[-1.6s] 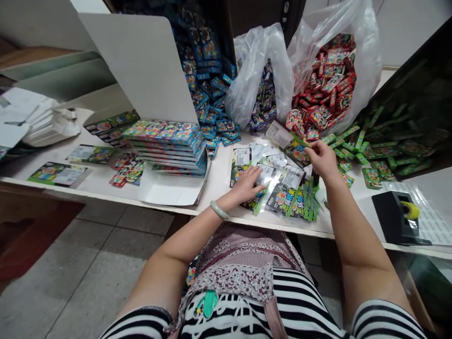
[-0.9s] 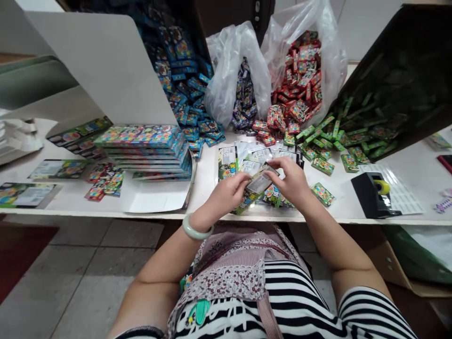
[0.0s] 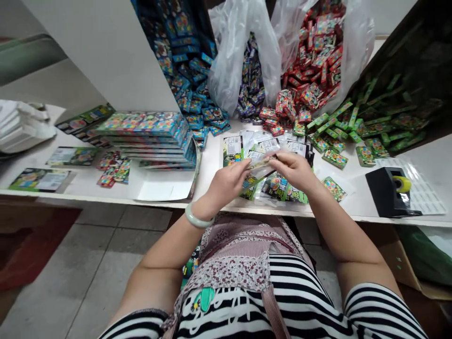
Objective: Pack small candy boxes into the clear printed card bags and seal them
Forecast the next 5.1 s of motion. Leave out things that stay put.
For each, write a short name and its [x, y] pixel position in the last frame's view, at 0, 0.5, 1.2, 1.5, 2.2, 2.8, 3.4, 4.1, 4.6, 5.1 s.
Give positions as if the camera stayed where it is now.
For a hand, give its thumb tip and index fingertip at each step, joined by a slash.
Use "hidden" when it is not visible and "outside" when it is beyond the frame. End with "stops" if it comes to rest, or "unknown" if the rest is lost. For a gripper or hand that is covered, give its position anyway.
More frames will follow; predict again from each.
clear card bag with green and black print: [260, 169] [256, 170] [254, 166] [259, 191] [261, 213] [258, 211] [257, 212] [256, 211] [255, 192] [255, 192]
left hand: [246, 172]/[252, 162] [244, 167]/[246, 161] [246, 176]/[249, 171] [250, 177]/[245, 158] [251, 182]/[253, 185] [249, 185]/[252, 180] [256, 182]/[251, 181] [252, 187]/[250, 185] [243, 166]/[240, 165] [248, 165]/[245, 163]
right hand: [270, 163]/[265, 160] [261, 176]/[261, 161] [259, 187]/[263, 184] [270, 187]/[273, 168] [277, 183]/[277, 188] [272, 185]/[272, 184] [262, 182]/[268, 182] [271, 186]/[267, 183] [284, 179]/[281, 171] [328, 193]/[332, 181]

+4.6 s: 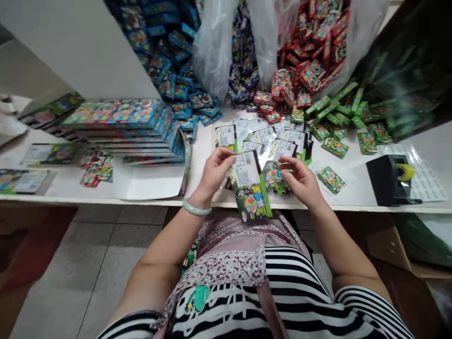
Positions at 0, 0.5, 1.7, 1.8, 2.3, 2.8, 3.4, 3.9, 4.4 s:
small green candy box: [331, 180] [331, 176] [338, 186] stops
white sheet of round stickers: [330, 176] [330, 176] [345, 160] [345, 154] [326, 154] [320, 167] [321, 178] [322, 180] [314, 181]
left hand: [235, 159]/[233, 157] [242, 157]/[239, 155] [323, 150]/[324, 145] [322, 146]/[324, 142] [307, 145]/[310, 139] [307, 150]/[302, 149] [313, 154]/[306, 151] [316, 160]/[312, 156] [316, 164]/[314, 161]
right hand: [280, 172]/[277, 162] [326, 183]/[330, 171] [365, 167]/[373, 161] [365, 163]/[374, 157] [345, 159]/[347, 152] [342, 163]/[342, 161] [348, 162]/[347, 166] [333, 168]/[337, 165] [327, 168]/[333, 172]

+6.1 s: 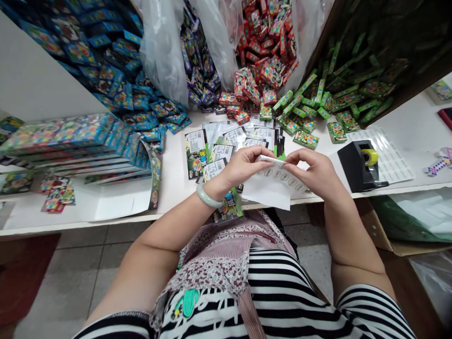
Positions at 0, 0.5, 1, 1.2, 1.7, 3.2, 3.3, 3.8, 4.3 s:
white sheet of round stickers: [270, 184] [273, 185] [277, 184] [278, 184] [274, 166] [300, 177] stops
left hand: [276, 165]/[274, 161] [274, 160]/[264, 166] [273, 158]/[262, 164] [273, 158]/[266, 161] [260, 152]/[256, 152] [291, 186]/[303, 177] [291, 186]/[304, 176] [257, 170]/[264, 154] [211, 175]/[211, 173]
right hand: [285, 165]/[285, 163] [285, 164]/[285, 163] [285, 165]/[286, 162] [283, 166]/[286, 161] [305, 179]/[306, 171] [324, 165]/[322, 165] [325, 165]/[324, 166] [305, 176]/[310, 177] [215, 206]/[224, 203]

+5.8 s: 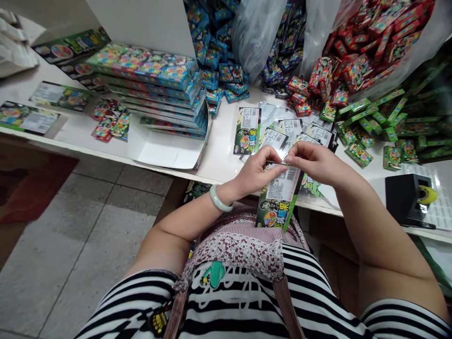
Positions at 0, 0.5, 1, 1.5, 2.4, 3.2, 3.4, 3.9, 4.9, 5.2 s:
clear card bag with green and black print: [278, 196] [278, 187] [275, 152] [272, 154] [269, 148] [266, 155] [268, 160] [269, 161] [265, 157] [263, 151]
small green candy box: [359, 154] [359, 154] [355, 153] [346, 145] [316, 154] [308, 162] [306, 170] [307, 172] hidden hidden
left hand: [286, 167]/[278, 163] [262, 149]/[263, 147] [249, 148]/[241, 138] [261, 162]/[265, 137] [263, 166]/[275, 133] [261, 172]/[275, 137] [261, 175]/[277, 141] [261, 177]/[278, 144] [267, 176]/[272, 140] [266, 172]/[267, 133]
right hand: [282, 160]/[290, 162] [325, 150]/[323, 150] [360, 155]/[365, 154] [345, 148]/[345, 145] [311, 165]/[323, 146] [309, 175]/[303, 151] [308, 181]/[299, 160] [312, 186]/[299, 164] [308, 153]/[304, 141] [305, 109]/[309, 107]

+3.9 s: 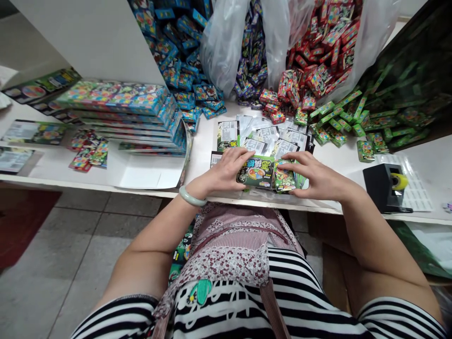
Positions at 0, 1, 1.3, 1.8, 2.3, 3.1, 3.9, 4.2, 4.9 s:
clear card bag with green and black print: [247, 170] [243, 167] [240, 163] [232, 159] [234, 164] [243, 172] [242, 173] [244, 174] [237, 164]
small red candy box: [278, 117] [278, 117] [277, 116] [285, 116] [281, 153] [280, 173] [277, 173] [276, 173] hidden
left hand: [245, 186]/[255, 153] [251, 185]/[249, 150] [248, 181]/[243, 144] [243, 177]/[236, 141] [242, 182]/[238, 146] [246, 192]/[251, 156] [246, 191]/[253, 158] [248, 193]/[255, 158] [245, 181]/[242, 145]
right hand: [291, 189]/[275, 170] [283, 159]/[279, 147] [279, 117]/[283, 114] [286, 116]/[290, 115] [295, 156]/[286, 153] [284, 184]/[269, 164] [281, 184]/[266, 165] [275, 187]/[267, 165] [266, 156]/[260, 143]

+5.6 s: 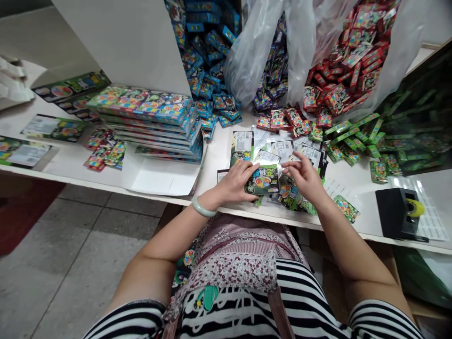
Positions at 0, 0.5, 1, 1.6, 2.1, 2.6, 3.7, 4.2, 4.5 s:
clear card bag with green and black print: [252, 179] [250, 172] [244, 168] [246, 169] [249, 178] [255, 183] [239, 172] [241, 172] [238, 167]
small purple candy box: hidden hidden [269, 109] [300, 167] [294, 173] [293, 189] hidden hidden hidden
small blue candy box: hidden hidden hidden hidden hidden hidden [230, 116] [245, 124] [292, 159]
left hand: [257, 198]/[261, 165] [257, 191]/[254, 155] [253, 187]/[247, 150] [253, 188]/[251, 152] [252, 198]/[259, 164] [257, 204]/[265, 166] [246, 198]/[247, 154] [247, 198]/[245, 154] [246, 189]/[243, 151]
right hand: [285, 169]/[286, 152] [274, 127]/[274, 121] [270, 107]/[275, 112] [305, 168]/[311, 165] [300, 185]/[289, 164] [295, 199]/[281, 175] [238, 124]/[236, 117] [251, 130]/[253, 128] [302, 164]/[301, 159]

